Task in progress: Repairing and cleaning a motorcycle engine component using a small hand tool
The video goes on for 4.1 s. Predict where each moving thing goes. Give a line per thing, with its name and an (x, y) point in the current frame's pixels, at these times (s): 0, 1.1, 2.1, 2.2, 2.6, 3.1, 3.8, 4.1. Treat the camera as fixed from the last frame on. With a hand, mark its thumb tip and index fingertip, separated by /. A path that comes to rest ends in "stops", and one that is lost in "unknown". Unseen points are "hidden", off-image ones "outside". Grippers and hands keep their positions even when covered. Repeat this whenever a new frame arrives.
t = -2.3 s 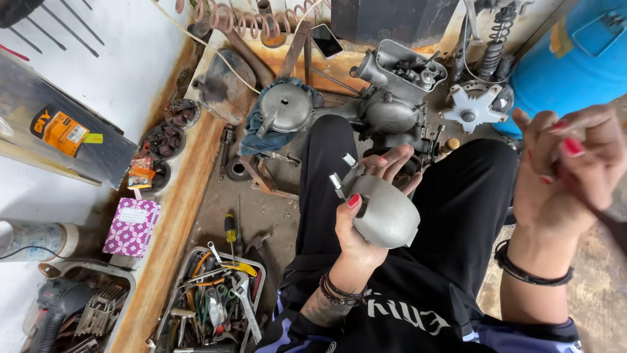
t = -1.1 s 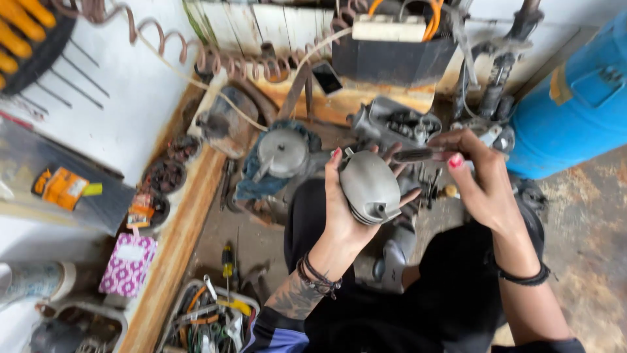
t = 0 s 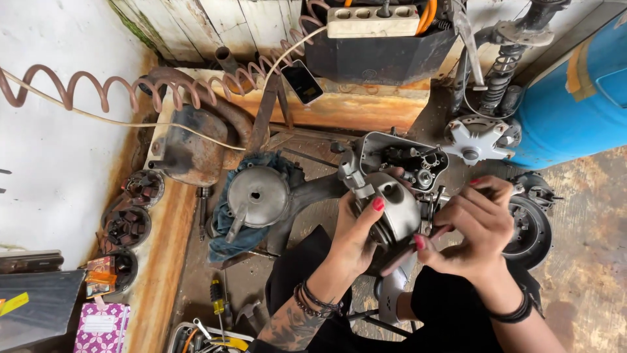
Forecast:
small reddish-brown brush: (411, 252) (426, 221) (409, 229) (423, 217) (400, 236) (427, 205) (395, 245) (407, 237)
left hand: (383, 204)/(397, 175) (358, 185)/(385, 193) (360, 201)/(375, 172) (368, 198)/(381, 173) (371, 188)/(374, 182) (364, 187)/(374, 181) (355, 181)/(390, 179) (352, 180)/(387, 173)
right hand: (417, 233)/(439, 233) (444, 228)/(444, 220) (440, 224)/(426, 220) (446, 208)/(439, 212) (409, 243)/(412, 236) (435, 207)/(445, 206) (416, 240)/(419, 232) (417, 247)/(420, 235)

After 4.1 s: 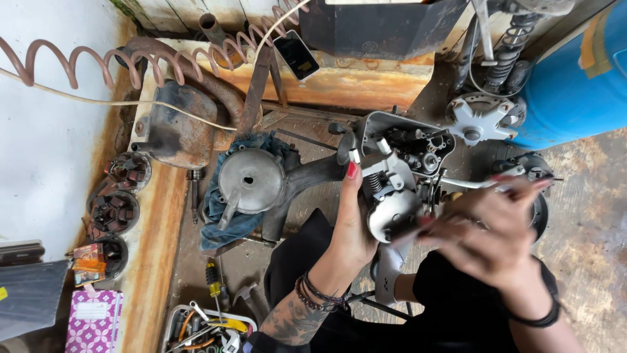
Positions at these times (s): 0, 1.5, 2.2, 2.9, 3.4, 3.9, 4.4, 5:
gray metal gear selector housing: (391, 196) (398, 204) (392, 199) (387, 196) (385, 203) (386, 201) (388, 199) (375, 192)
small reddish-brown brush: (413, 230) (432, 218) (413, 226) (409, 220) (427, 200) (404, 227) (395, 242) (413, 219)
left hand: (353, 167)/(390, 160) (370, 175)/(399, 164) (362, 183)/(382, 157) (356, 183)/(374, 156) (356, 191)/(373, 161) (351, 187)/(377, 162) (358, 179)/(383, 162) (342, 179)/(378, 163)
right hand: (424, 242)/(427, 228) (448, 220)/(457, 219) (425, 238)/(435, 236) (415, 231)/(424, 231) (433, 210)/(449, 207) (415, 243)/(419, 236) (401, 252)/(412, 242) (418, 231)/(427, 222)

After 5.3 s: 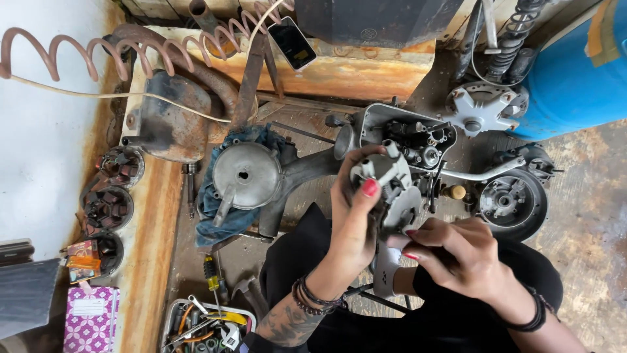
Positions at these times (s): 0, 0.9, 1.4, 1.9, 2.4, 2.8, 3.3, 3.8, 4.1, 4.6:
gray metal gear selector housing: (390, 192) (395, 198) (395, 200) (404, 203) (406, 206) (404, 200) (409, 201) (400, 215) (408, 216) (428, 208)
small reddish-brown brush: (400, 241) (395, 245) (433, 208) (430, 223) (398, 253) (423, 226) (467, 186) (451, 203) (437, 229) (458, 186)
left hand: (378, 187)/(379, 155) (368, 178)/(387, 158) (378, 183)/(393, 160) (392, 189)/(406, 164) (394, 190)/(408, 169) (396, 186)/(408, 163) (382, 176)/(378, 160) (389, 192)/(380, 174) (403, 191)/(392, 170) (408, 181)/(425, 164)
right hand: (411, 249)/(412, 235) (403, 256)/(412, 241) (440, 212)/(451, 205) (440, 230)/(446, 214) (395, 266)/(413, 247) (427, 238)/(442, 218) (483, 188)/(500, 176) (472, 206)/(474, 200) (448, 235)/(455, 216) (477, 187)/(481, 182)

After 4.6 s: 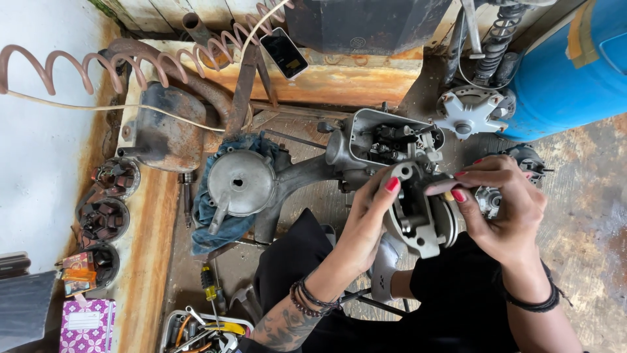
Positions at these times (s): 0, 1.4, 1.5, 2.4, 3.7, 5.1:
gray metal gear selector housing: (414, 209) (417, 229) (418, 238) (419, 257) (360, 187) (359, 198)
small reddish-brown brush: (443, 186) (512, 185) (513, 194) (474, 217) (408, 216) (392, 246)
left hand: (393, 182)/(412, 166) (452, 251)/(430, 186) (446, 258)/(438, 202) (434, 288)/(435, 227) (318, 176)/(381, 142) (325, 182)/(376, 175)
right hand: (460, 186)/(464, 181) (523, 181)/(523, 174) (532, 187)/(522, 183) (470, 230)/(476, 199) (424, 223)/(426, 213) (400, 254)/(414, 237)

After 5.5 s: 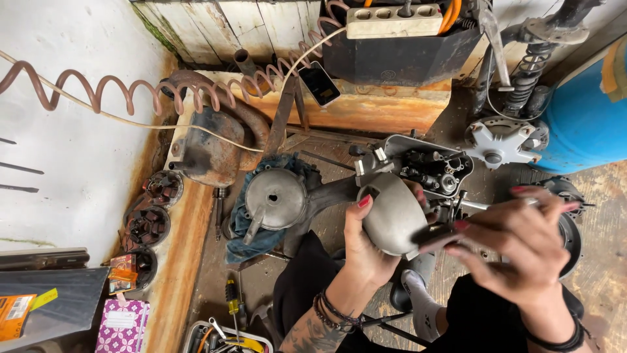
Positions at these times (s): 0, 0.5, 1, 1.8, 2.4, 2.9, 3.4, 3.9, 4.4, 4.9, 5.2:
gray metal gear selector housing: (391, 210) (379, 240) (394, 250) (378, 212) (381, 216) (381, 214) (380, 218) (379, 219) (378, 219) (380, 211) (368, 208)
small reddish-brown brush: (437, 240) (453, 255) (428, 266) (422, 238) (418, 230) (419, 231) (418, 236) (436, 217) (431, 231) (437, 234) (413, 241)
left hand: (370, 202)/(410, 185) (331, 219)/(398, 200) (377, 233)/(382, 202) (347, 196)/(391, 185) (353, 198)/(401, 186) (354, 195)/(401, 187) (346, 199)/(401, 191) (352, 204)/(388, 189) (327, 192)/(388, 183) (346, 194)/(371, 180) (325, 186)/(370, 176)
right hand: (447, 245)/(464, 236) (474, 262)/(483, 249) (440, 277)/(438, 266) (442, 259)/(450, 252) (426, 246)/(436, 243) (426, 250)/(439, 248) (421, 251)/(439, 249) (442, 232)/(451, 236) (433, 249)/(445, 244) (440, 247)/(455, 243) (413, 258)/(428, 252)

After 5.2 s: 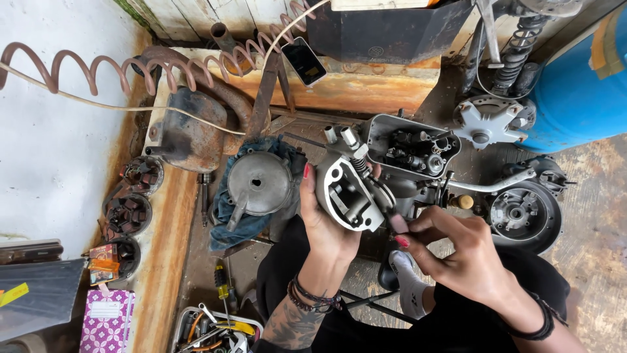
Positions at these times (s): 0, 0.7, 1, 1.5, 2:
gray metal gear selector housing: (353, 191) (379, 190) (402, 202) (386, 199) (364, 197)
small reddish-brown brush: (399, 224) (430, 215) (438, 198) (424, 201) (484, 178)
left hand: (308, 169)/(354, 158) (358, 176)/(378, 163) (382, 183)/(401, 180) (359, 168)/(393, 169) (337, 176)/(368, 168)
right hand: (399, 241)/(414, 235) (425, 233)/(439, 226) (440, 212)/(443, 209) (433, 223)/(440, 215) (481, 195)/(478, 185)

